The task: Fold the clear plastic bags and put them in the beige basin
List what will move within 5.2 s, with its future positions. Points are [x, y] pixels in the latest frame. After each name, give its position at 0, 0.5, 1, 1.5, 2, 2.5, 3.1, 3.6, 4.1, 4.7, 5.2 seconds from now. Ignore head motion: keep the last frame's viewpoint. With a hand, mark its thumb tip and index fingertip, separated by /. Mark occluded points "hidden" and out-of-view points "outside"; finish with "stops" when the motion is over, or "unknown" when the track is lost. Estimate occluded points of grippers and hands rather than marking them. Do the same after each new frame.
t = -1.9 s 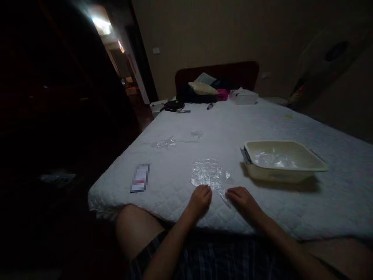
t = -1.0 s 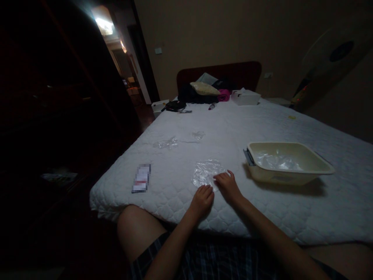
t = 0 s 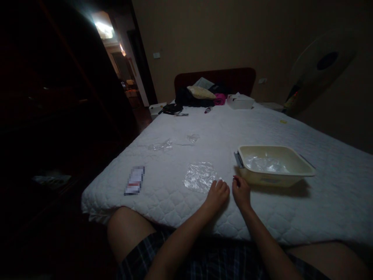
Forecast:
clear plastic bag: [200, 177] [200, 177] [205, 170] [203, 176] [201, 176] [205, 182] [208, 183] [206, 183] [206, 185] [206, 187] [203, 184]
left hand: [227, 191]/[229, 189] [211, 178]/[212, 176] [202, 181]/[206, 181] [184, 181]/[190, 177] [185, 186]/[189, 180] [188, 190]/[191, 190] [196, 189]/[191, 182] [192, 175]/[190, 177] [193, 180]/[192, 174] [191, 180]/[192, 178] [191, 176]/[196, 174]
right hand: [235, 181]/[233, 177] [223, 186]/[219, 179] [219, 189]/[210, 184] [218, 188]/[212, 184] [215, 190]/[210, 181] [217, 190]/[215, 188] [225, 181]/[223, 182] [219, 173]/[218, 173] [218, 176]/[217, 173] [220, 177]/[218, 177] [212, 173]/[211, 171]

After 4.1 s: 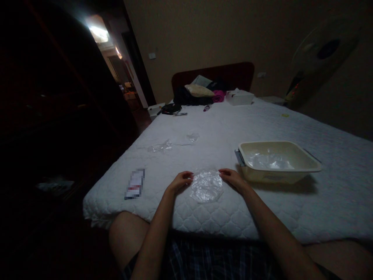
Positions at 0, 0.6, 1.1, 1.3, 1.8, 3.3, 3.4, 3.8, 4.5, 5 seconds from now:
clear plastic bag: [206, 186] [207, 188] [204, 185] [203, 186] [204, 186] [204, 189] [205, 190] [204, 190] [203, 190] [197, 188]
left hand: [194, 181]/[193, 175] [192, 180]/[193, 179] [192, 177]/[196, 174] [195, 182]/[198, 183] [189, 181]/[195, 179] [189, 187]/[190, 184] [189, 187]/[190, 184] [190, 187]/[190, 183] [188, 188]/[191, 187] [189, 191]/[191, 190]
right hand: [220, 175]/[218, 172] [222, 176]/[220, 176] [213, 172]/[212, 171] [212, 180]/[211, 181] [215, 176]/[216, 180] [223, 187]/[218, 186] [224, 190]/[217, 190] [221, 192]/[215, 189] [223, 190]/[215, 186] [194, 203]/[196, 185]

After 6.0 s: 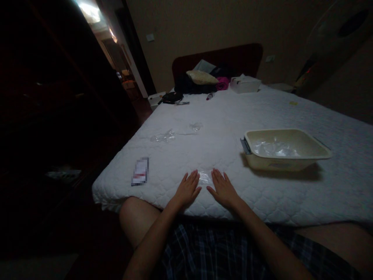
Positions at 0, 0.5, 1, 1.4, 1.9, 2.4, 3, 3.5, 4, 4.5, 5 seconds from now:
clear plastic bag: [205, 177] [208, 178] [209, 177] [209, 176] [208, 183] [209, 184] [209, 185] [208, 183] [209, 183] [207, 175] [206, 174]
left hand: [200, 188]/[201, 175] [201, 188]/[200, 176] [200, 188]/[199, 174] [194, 185]/[197, 186] [200, 186]/[204, 181] [204, 187]/[208, 184] [204, 187]/[206, 182] [203, 185]/[205, 182] [203, 184]/[205, 183] [201, 177]/[202, 183] [201, 177]/[202, 181]
right hand: [207, 188]/[211, 173] [218, 178]/[219, 167] [209, 186]/[205, 184] [214, 184]/[210, 184] [220, 186]/[213, 183] [219, 185]/[212, 183] [217, 185]/[212, 182] [216, 188]/[213, 182] [217, 184]/[213, 180] [213, 177]/[215, 178] [213, 176]/[213, 175]

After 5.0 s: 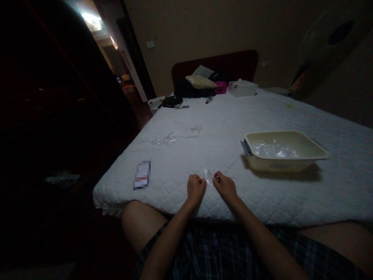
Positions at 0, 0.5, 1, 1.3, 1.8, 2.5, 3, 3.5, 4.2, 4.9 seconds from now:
clear plastic bag: [208, 176] [208, 177] [206, 175] [205, 178] [207, 178] [209, 180] [206, 179] [213, 178] [265, 147] hidden
left hand: [203, 179]/[204, 184] [203, 179]/[204, 184] [202, 179]/[204, 184] [201, 179]/[201, 176] [201, 185]/[206, 179] [204, 182]/[205, 180] stops
right hand: [215, 178]/[215, 177] [214, 178]/[214, 176] [211, 186]/[206, 180] [211, 187]/[206, 180] [215, 187]/[208, 175] [214, 177]/[212, 174] [210, 178]/[210, 176] [217, 175]/[217, 176] [262, 146]/[264, 144] [256, 152]/[253, 149]

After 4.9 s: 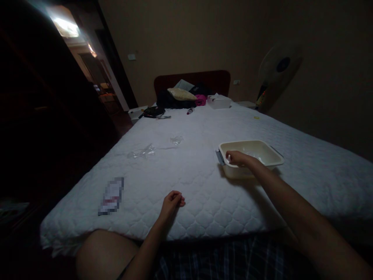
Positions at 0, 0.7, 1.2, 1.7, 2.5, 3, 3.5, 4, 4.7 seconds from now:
clear plastic bag: [143, 151] [143, 151] [143, 151] [143, 151] [150, 157] [165, 170] [166, 191] [167, 189] [196, 196]
left hand: [182, 194]/[181, 195] [182, 194]/[181, 195] [172, 187]/[173, 188] [150, 168]/[151, 165] [150, 163]/[148, 160] [163, 176]/[163, 178] [171, 188]/[172, 185] [173, 187]/[173, 186] [167, 188]/[174, 189]
right hand: [229, 161]/[227, 159] [222, 148]/[219, 145] [185, 183]/[185, 175] [186, 182]/[186, 176] [186, 182]/[185, 176] [187, 183]/[186, 177] [190, 185]/[189, 183] [181, 196]/[179, 192] [203, 176]/[202, 184]

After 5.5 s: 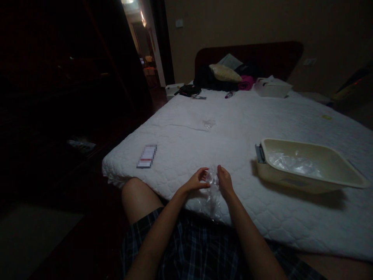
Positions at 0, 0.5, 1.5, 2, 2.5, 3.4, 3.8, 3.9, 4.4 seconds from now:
clear plastic bag: [212, 193] [207, 189] [206, 191] [204, 182] [213, 172] [207, 181] stops
left hand: [211, 187]/[210, 171] [197, 166]/[200, 169] [203, 170]/[203, 169] [202, 163]/[201, 165] [208, 159]/[210, 160] [197, 161]/[196, 161] [196, 162]/[194, 157] [194, 163]/[193, 157] [190, 164]/[189, 162]
right hand: [219, 166]/[218, 174] [222, 167]/[218, 172] [217, 170]/[218, 171] [223, 165]/[222, 163] [233, 158]/[234, 155] [220, 159]/[220, 157] [221, 155]/[220, 153] [222, 154]/[221, 152] [233, 168]/[232, 170]

